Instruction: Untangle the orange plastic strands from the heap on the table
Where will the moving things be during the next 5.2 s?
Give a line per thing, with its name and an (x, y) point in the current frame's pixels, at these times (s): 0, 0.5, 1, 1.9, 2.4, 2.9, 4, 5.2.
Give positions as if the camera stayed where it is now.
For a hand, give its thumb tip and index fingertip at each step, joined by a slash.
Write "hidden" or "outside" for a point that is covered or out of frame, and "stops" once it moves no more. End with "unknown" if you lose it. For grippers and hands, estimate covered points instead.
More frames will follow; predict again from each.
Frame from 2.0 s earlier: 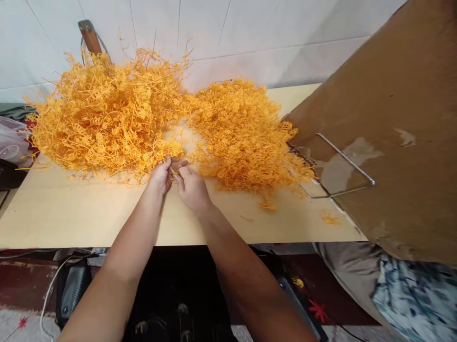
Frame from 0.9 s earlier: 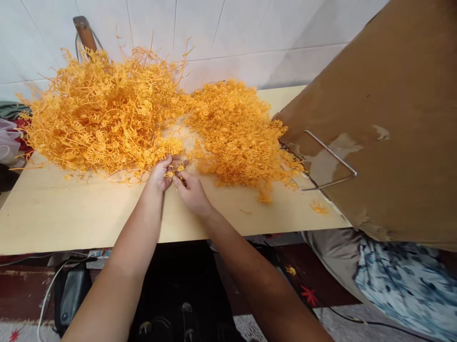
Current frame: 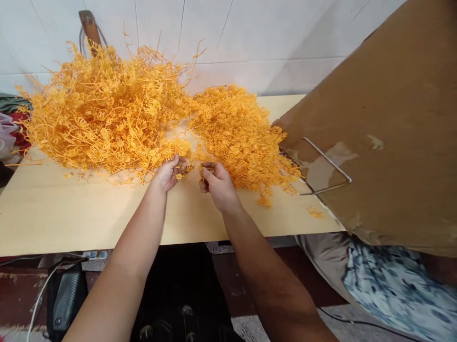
small orange plastic sprig: (202, 174) (190, 172) (161, 222) (180, 176) hidden hidden hidden hidden
small orange plastic sprig: hidden hidden hidden hidden hidden hidden (172, 184) (174, 201)
left hand: (179, 155)/(184, 160) (177, 153)/(183, 158) (173, 153)/(176, 160) (175, 154)/(178, 160) (192, 162)/(185, 171) (202, 177)/(197, 177) (168, 159)/(174, 162) (168, 156)/(165, 166)
right hand: (201, 165)/(205, 166) (190, 174)/(189, 178) (168, 217)/(167, 222) (177, 188)/(182, 193) (245, 133)/(261, 137) (197, 152)/(201, 158) (185, 187)/(187, 195) (178, 200)/(180, 207)

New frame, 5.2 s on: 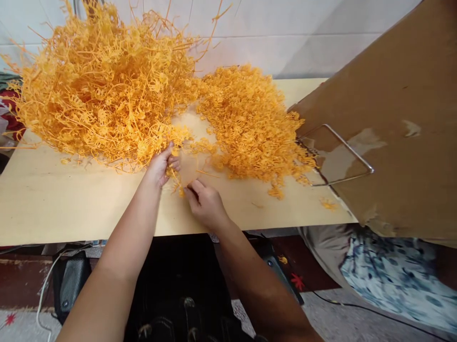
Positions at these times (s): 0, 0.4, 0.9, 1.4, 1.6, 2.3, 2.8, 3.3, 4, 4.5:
tangled heap of orange plastic strands: (106, 90) (107, 91) (106, 87) (112, 84) (113, 84) (108, 86) stops
small orange plastic sprig: (181, 191) (165, 259) hidden hidden hidden hidden hidden hidden hidden hidden
small orange plastic sprig: hidden hidden hidden (180, 163) (182, 163) (176, 194) (203, 202) hidden hidden hidden
small orange plastic sprig: hidden hidden hidden hidden hidden hidden hidden hidden (179, 167) (173, 204)
left hand: (175, 142)/(172, 153) (168, 141)/(167, 152) (173, 141)/(173, 149) (178, 143)/(185, 150) (180, 145)/(186, 152) (174, 146)/(171, 155) (174, 144)/(174, 150) (182, 147)/(183, 149) (181, 148)/(179, 154) (173, 145)/(168, 155)
right hand: (185, 190)/(187, 196) (173, 241)/(181, 250) (262, 150)/(272, 141) (175, 170)/(180, 166) (176, 167)/(175, 167) (176, 195)/(188, 207) (199, 211)/(201, 217) unknown

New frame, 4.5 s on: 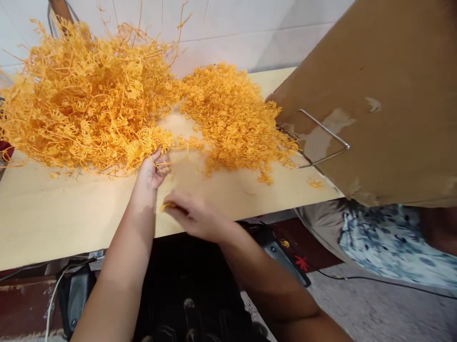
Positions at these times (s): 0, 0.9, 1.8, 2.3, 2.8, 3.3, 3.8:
tangled heap of orange plastic strands: (89, 100) (88, 106) (97, 102) (98, 98) (101, 100) stops
bare orange plastic stem: hidden (200, 185) (202, 169) (205, 171) (197, 173) (198, 175) (197, 180)
left hand: (161, 148)/(158, 158) (167, 163)/(156, 172) (177, 157)/(169, 163) (192, 156)/(182, 164) (182, 169)/(175, 176) (180, 167)/(167, 179) (178, 162)/(167, 175)
right hand: (168, 213)/(165, 216) (200, 137)/(200, 135) (178, 148)/(188, 152) (183, 132)/(190, 144) (183, 136)/(188, 145) (187, 144)/(185, 139) (171, 155)/(179, 158)

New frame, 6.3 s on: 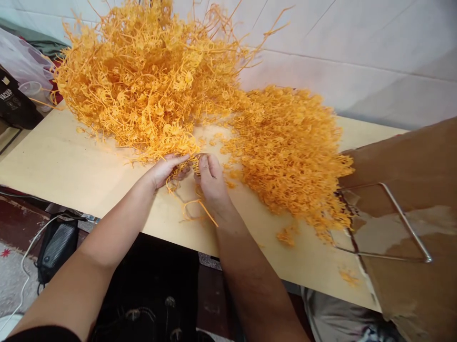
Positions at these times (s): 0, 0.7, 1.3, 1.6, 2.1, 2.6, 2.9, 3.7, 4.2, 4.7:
bare orange plastic stem: (201, 203) (205, 203) (209, 209) (206, 211) (204, 208) (199, 210) (210, 206) (219, 254) hidden hidden
handful of orange plastic florets: (198, 165) (211, 169) (197, 163) (199, 163) (195, 167) (202, 187) (209, 177) (197, 188) (212, 170) (210, 168)
left hand: (193, 155)/(190, 161) (186, 144)/(187, 159) (190, 150)/(198, 158) (195, 154)/(199, 161) (192, 153)/(196, 160) (179, 147)/(180, 155) (183, 146)/(183, 155) (183, 146)/(185, 154) (205, 168)/(201, 170) (201, 166)/(201, 172)
right hand: (197, 157)/(193, 161) (205, 160)/(203, 169) (190, 162)/(193, 163) (190, 160)/(193, 161) (192, 162)/(190, 170) (194, 175)/(196, 186) (204, 164)/(204, 162) (199, 176)/(193, 185) (213, 152)/(215, 163) (216, 148)/(218, 160)

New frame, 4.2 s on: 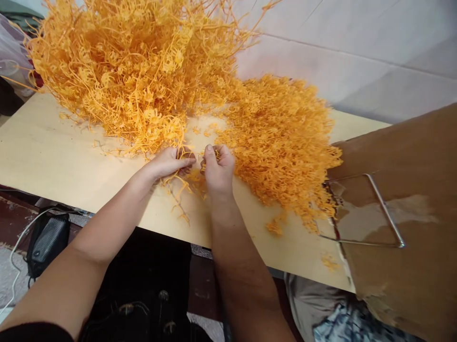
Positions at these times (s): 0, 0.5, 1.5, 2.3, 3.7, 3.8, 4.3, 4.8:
handful of orange plastic florets: (205, 161) (203, 159) (184, 169) (215, 157) (195, 158) (195, 160) (201, 167) (191, 159)
left hand: (198, 159)/(194, 161) (194, 157)/(194, 164) (171, 133)/(168, 143) (180, 135)/(181, 147) (190, 157)/(192, 163) (188, 159)/(187, 165) (182, 148)/(178, 153) (185, 148)/(181, 154)
right hand: (206, 143)/(209, 154) (210, 138)/(211, 151) (165, 175)/(178, 170) (200, 155)/(205, 161) (196, 141)/(201, 153) (206, 138)/(209, 152) (194, 147)/(198, 147) (182, 152)/(182, 158)

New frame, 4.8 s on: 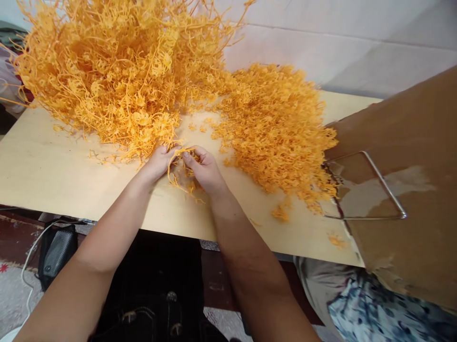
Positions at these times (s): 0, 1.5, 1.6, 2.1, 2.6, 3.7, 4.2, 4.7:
tangled heap of orange plastic strands: (123, 66) (128, 58) (129, 53) (176, 70) (160, 70) (119, 64) stops
handful of orange plastic florets: (193, 158) (228, 151) (229, 149) (212, 139) (207, 150) (205, 152) (196, 158) (203, 170)
left hand: (184, 148)/(181, 154) (180, 142)/(178, 148) (182, 142)/(177, 148) (189, 145)/(189, 146) (196, 148)/(198, 145) (187, 134)/(188, 137) unknown
right hand: (183, 153)/(183, 158) (234, 131)/(231, 145) (221, 133)/(221, 148) (198, 139)/(209, 140) (193, 150)/(192, 148) (192, 152)/(195, 149) (192, 158)/(200, 163) (197, 163)/(201, 165)

